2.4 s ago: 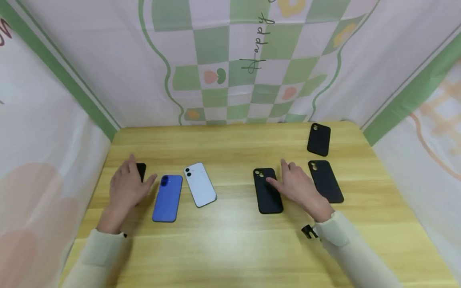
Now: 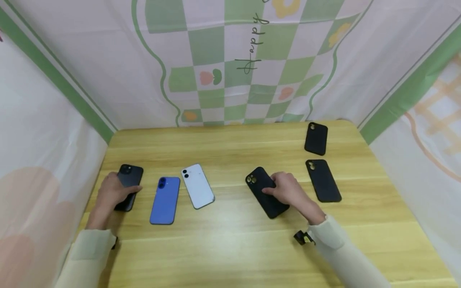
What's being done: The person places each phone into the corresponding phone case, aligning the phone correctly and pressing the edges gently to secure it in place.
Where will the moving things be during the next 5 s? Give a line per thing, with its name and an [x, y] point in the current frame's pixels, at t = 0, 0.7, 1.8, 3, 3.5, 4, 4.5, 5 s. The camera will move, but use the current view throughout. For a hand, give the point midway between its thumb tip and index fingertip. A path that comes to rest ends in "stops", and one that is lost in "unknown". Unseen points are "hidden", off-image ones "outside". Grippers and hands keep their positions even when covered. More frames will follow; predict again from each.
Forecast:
black phone: [128, 187] [127, 188] [170, 169] [219, 173] [228, 179] [230, 182] stops
black phone case: [267, 192] [271, 191] [264, 175] [246, 145] [238, 146] [231, 150] [230, 152] [227, 155]
left hand: [137, 183] [135, 181] [184, 162] [229, 163] [233, 158] [231, 155] [231, 154] [233, 159]
right hand: [277, 190] [282, 187] [281, 171] [259, 142] [249, 142] [242, 146] [241, 148] [242, 151]

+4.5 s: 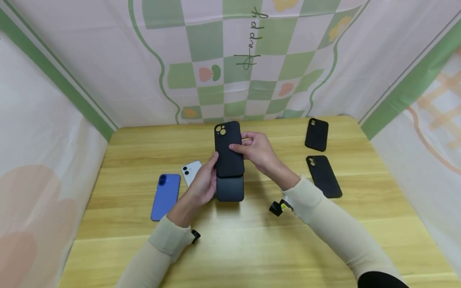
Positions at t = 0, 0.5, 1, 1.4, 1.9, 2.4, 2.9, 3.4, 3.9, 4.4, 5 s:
black phone case: [229, 149] [227, 152] [228, 153] [229, 154] [230, 156] [231, 158] [231, 158] [231, 159] [229, 165] [230, 173] [230, 177]
left hand: [231, 151] [232, 155] [234, 157] [236, 160] [239, 161] stops
right hand: [241, 144] [241, 147] [242, 151] [244, 151] [245, 153] [245, 154] [245, 146] [243, 143] [243, 149] [242, 157] [242, 161]

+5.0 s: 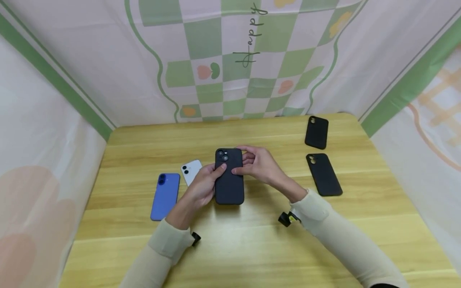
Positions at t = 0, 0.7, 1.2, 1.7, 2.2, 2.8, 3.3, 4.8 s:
black phone: [230, 177] [229, 177] [230, 181] [232, 185] [232, 187] [232, 186] [230, 182] [233, 184]
black phone case: [230, 176] [229, 177] [230, 181] [232, 185] [232, 187] [232, 186] [230, 182] [233, 184]
left hand: [239, 164] [239, 165] [241, 169] [243, 173] [244, 176] [245, 175] [241, 171] [242, 175]

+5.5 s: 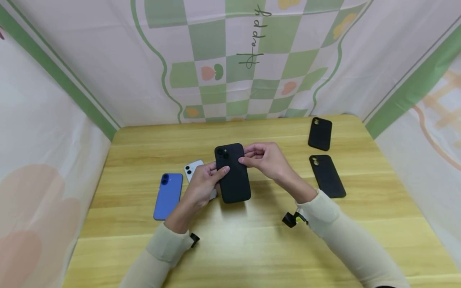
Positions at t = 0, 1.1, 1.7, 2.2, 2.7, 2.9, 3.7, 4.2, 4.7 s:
black phone: [233, 173] [227, 165] [229, 165] [229, 169] [235, 182] [233, 178] [228, 168] stops
black phone case: [233, 173] [227, 165] [229, 165] [229, 169] [235, 182] [233, 178] [228, 168] stops
left hand: [240, 166] [233, 158] [234, 158] [234, 164] [237, 169] [235, 166] [226, 158] stops
right hand: [249, 157] [248, 173] [249, 175] [251, 177] [257, 186] [256, 182] [260, 169] stops

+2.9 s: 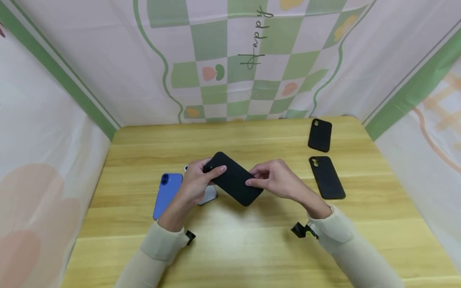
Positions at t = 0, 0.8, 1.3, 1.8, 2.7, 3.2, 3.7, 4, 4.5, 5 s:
black phone: [233, 178] [229, 169] [230, 171] [229, 171] [234, 181] [233, 172] [230, 168] stops
black phone case: [233, 178] [229, 169] [230, 171] [229, 171] [234, 181] [233, 172] [230, 168] stops
left hand: [235, 166] [227, 158] [228, 159] [227, 159] [235, 171] [233, 164] [229, 160] stops
right hand: [257, 182] [260, 170] [262, 171] [262, 171] [265, 175] [266, 168] [262, 174] [262, 176] stops

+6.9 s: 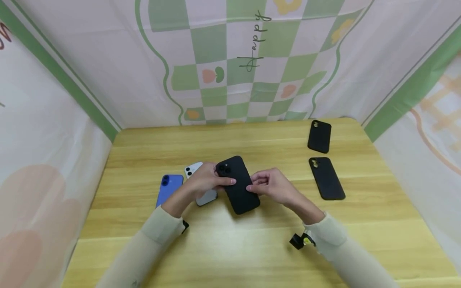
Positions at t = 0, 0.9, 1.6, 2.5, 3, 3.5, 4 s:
left hand: [243, 180] [247, 179] [243, 181] [240, 176] [240, 176] [233, 168] [213, 175]
right hand: [257, 188] [258, 191] [258, 188] [257, 190] [257, 190] [268, 187] [305, 167]

